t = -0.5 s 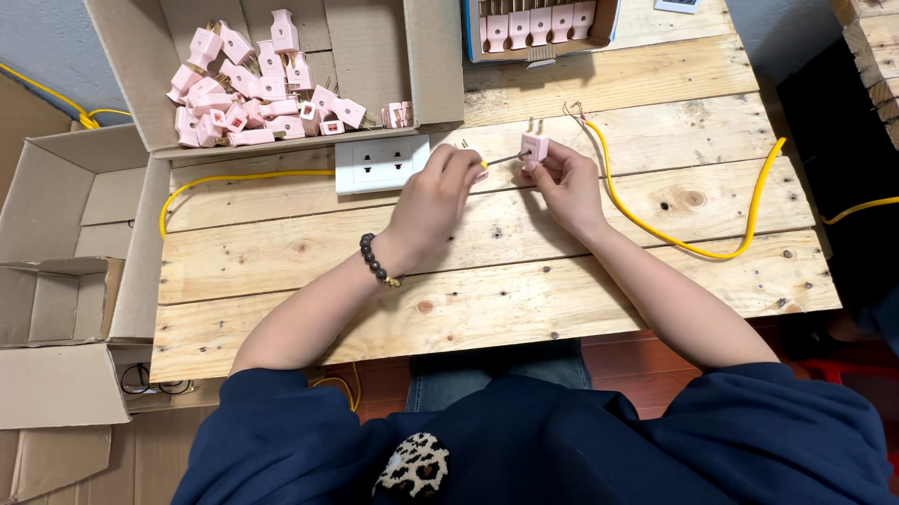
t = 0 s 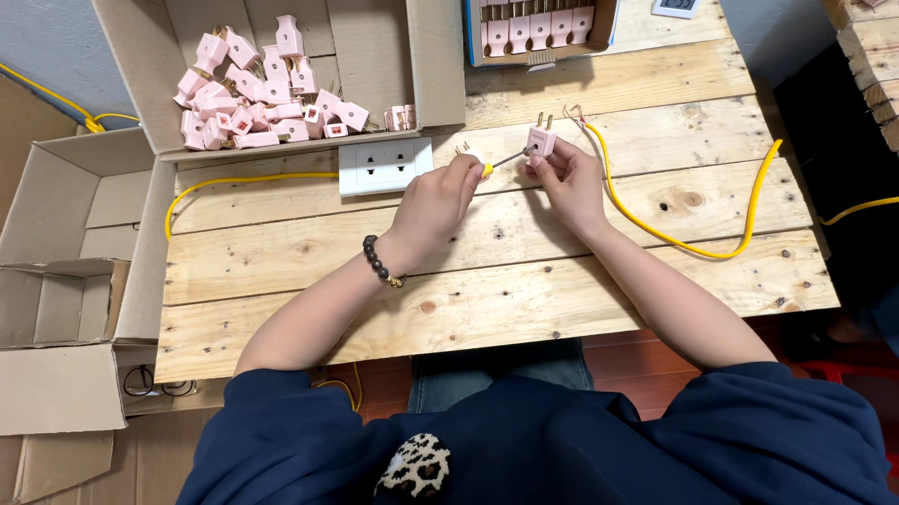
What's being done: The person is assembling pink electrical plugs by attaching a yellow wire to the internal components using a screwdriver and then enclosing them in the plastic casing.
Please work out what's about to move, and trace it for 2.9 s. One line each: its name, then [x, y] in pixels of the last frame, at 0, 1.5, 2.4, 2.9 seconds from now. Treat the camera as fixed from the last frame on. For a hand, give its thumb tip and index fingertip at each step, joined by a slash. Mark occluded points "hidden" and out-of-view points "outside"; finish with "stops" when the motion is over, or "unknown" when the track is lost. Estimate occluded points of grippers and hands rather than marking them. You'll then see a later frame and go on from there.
left hand: [481, 173]/[479, 163] [471, 168]/[475, 134] [476, 172]/[480, 143] [470, 165]/[469, 166]

